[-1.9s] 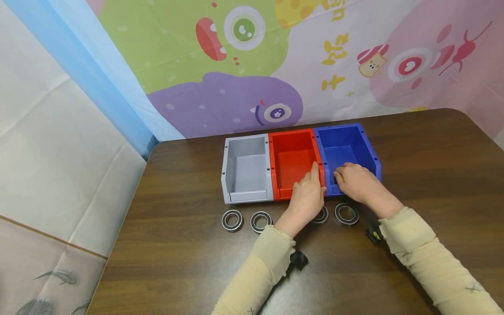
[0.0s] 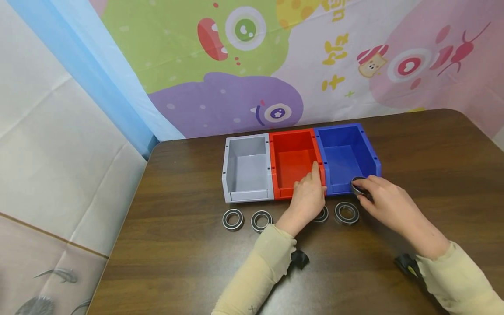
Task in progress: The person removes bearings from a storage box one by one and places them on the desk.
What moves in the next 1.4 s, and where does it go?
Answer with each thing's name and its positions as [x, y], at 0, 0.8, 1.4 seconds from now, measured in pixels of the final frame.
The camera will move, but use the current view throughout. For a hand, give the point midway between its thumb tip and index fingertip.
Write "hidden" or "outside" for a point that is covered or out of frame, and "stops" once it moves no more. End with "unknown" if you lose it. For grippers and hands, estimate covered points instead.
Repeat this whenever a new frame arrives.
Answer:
metal ball bearing with black seal: [360, 186] [370, 209] [368, 211]
right hand: [349, 189] [357, 209] [356, 211]

